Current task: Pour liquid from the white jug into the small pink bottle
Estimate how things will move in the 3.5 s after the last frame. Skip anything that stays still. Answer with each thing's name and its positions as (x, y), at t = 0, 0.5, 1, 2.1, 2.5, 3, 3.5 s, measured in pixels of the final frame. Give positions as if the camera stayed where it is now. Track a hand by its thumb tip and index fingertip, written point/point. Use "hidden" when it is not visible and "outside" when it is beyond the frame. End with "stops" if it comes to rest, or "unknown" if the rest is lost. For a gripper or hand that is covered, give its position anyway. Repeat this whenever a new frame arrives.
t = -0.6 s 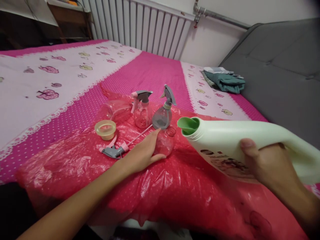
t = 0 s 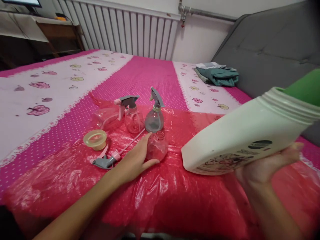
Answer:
white jug with green spout: (247, 139) (241, 143) (244, 143) (234, 142) (227, 141) (216, 140) (218, 140)
right hand: (299, 141)/(260, 112) (282, 150)/(252, 123) (286, 157)/(261, 127) (295, 151)/(242, 127) (274, 146)/(234, 124) (256, 138)/(221, 125) (257, 142)/(222, 125)

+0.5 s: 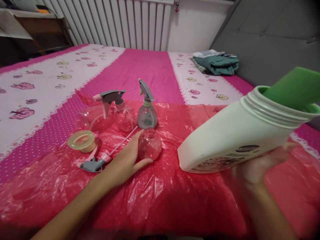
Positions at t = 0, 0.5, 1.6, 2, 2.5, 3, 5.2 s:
white jug with green spout: (240, 137) (243, 137) (232, 137) (224, 135) (212, 135) (214, 135) hidden
right hand: (288, 143)/(253, 113) (292, 150)/(262, 117) (304, 145)/(241, 119) (278, 140)/(232, 116) (257, 132)/(218, 117) (258, 135)/(218, 118) unknown

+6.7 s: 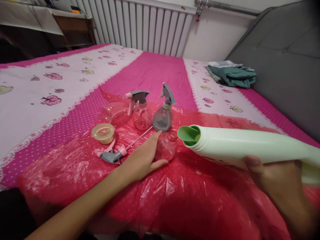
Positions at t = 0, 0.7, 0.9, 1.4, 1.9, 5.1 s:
white jug with green spout: (250, 147) (253, 145) (252, 144) (252, 142) (254, 141) (255, 138)
right hand: (245, 156)/(244, 136) (241, 151)/(243, 130) (243, 151)/(246, 132) (245, 151)/(261, 121) (248, 151)/(256, 126) (248, 149)/(255, 129)

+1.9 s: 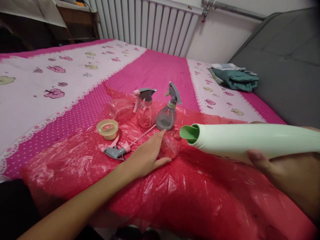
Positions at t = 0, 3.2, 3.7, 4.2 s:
white jug with green spout: (257, 142) (258, 139) (273, 152) (289, 165)

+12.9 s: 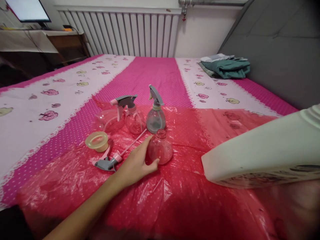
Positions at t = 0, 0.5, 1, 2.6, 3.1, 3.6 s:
left hand: (158, 159)/(154, 135) (157, 158)/(153, 134) (153, 156)/(149, 135) (158, 166)/(162, 136) (161, 164)/(161, 135) (164, 163)/(159, 135)

